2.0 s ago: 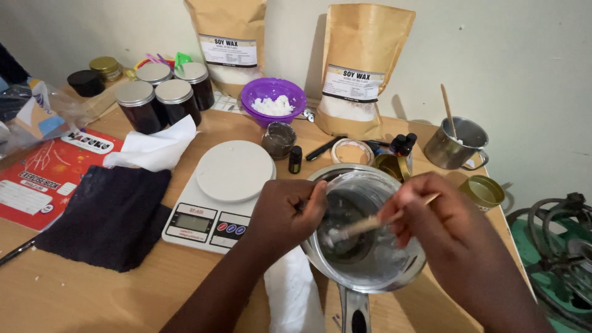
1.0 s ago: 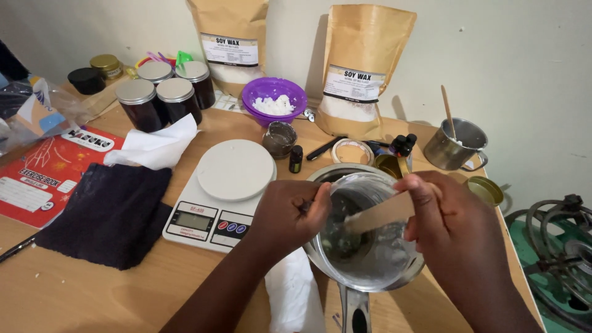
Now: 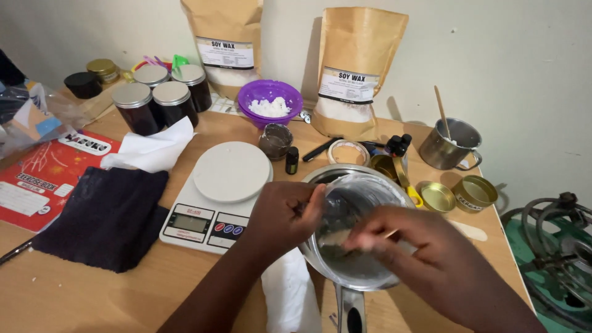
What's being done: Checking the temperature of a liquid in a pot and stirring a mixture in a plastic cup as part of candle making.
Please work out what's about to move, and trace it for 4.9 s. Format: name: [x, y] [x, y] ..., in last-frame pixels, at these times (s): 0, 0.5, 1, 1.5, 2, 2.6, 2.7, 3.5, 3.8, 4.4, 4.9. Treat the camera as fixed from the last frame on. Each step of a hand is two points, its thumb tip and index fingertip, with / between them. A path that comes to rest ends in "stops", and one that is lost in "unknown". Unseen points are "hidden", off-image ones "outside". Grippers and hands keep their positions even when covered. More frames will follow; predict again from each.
clear plastic measuring cup: [357, 228] [355, 229] [354, 227] [356, 229] [355, 221] [364, 217] [364, 217] [363, 223] [362, 219] [362, 215] [366, 216]
flat wooden stirring stick: [359, 238] [368, 238] [356, 236] [365, 217] [437, 206] [425, 183] [419, 181] [448, 197] [446, 195] [424, 180] [399, 156]
left hand: [324, 190]/[303, 221] [322, 190]/[301, 220] [321, 188]/[297, 219] [322, 192]/[309, 223] [321, 184]/[306, 218] [333, 187]/[313, 223] [331, 187]/[309, 220] [329, 189]/[315, 228] [329, 188]/[314, 230] [330, 190]/[313, 229] [333, 183]/[307, 212]
right hand: [360, 236]/[346, 249] [379, 231]/[366, 241] [352, 239]/[358, 251] [393, 188]/[357, 212] [523, 151]/[495, 168] [518, 121]/[480, 139] [505, 123]/[468, 142] [522, 139]/[518, 154] [541, 136]/[510, 155] [511, 109]/[479, 127] [475, 81]/[444, 103]

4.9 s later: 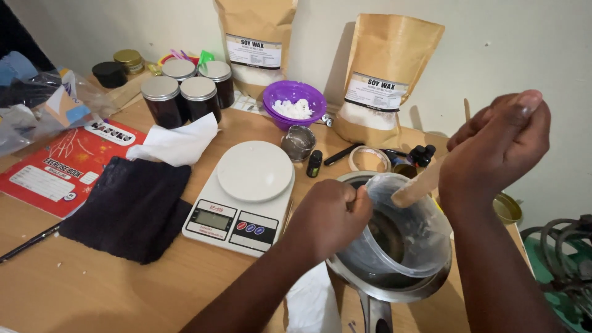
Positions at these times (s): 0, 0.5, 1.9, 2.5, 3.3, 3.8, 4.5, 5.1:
clear plastic measuring cup: [398, 228] [390, 233] [378, 242] [400, 218] [397, 224] [395, 219] [394, 223] [395, 226]
flat wooden stirring stick: [440, 170] [432, 175] hidden [508, 193] [496, 225] [477, 210] [474, 198] [483, 195]
left hand: [364, 191]/[337, 219] [362, 179]/[332, 200] [384, 164]/[361, 170] [380, 222]/[368, 193] [417, 271]/[375, 199] [407, 255]/[366, 193] [400, 258]/[375, 198] [402, 265]/[372, 200]
right hand: [534, 100]/[493, 120] [516, 100]/[485, 137] [413, 167]/[396, 213] outside [566, 188]/[559, 179] [538, 180]/[537, 169] [528, 158]/[528, 148] [547, 150]/[539, 138]

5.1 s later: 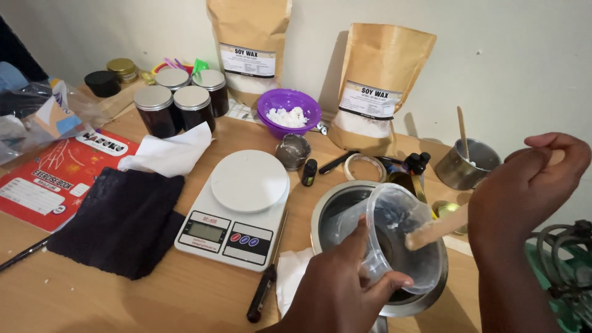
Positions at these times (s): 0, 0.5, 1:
flat wooden stirring stick: [481, 205] [467, 204] [456, 200]
right hand: [543, 160]/[536, 148] [508, 155]/[510, 147] [483, 147]/[487, 140]

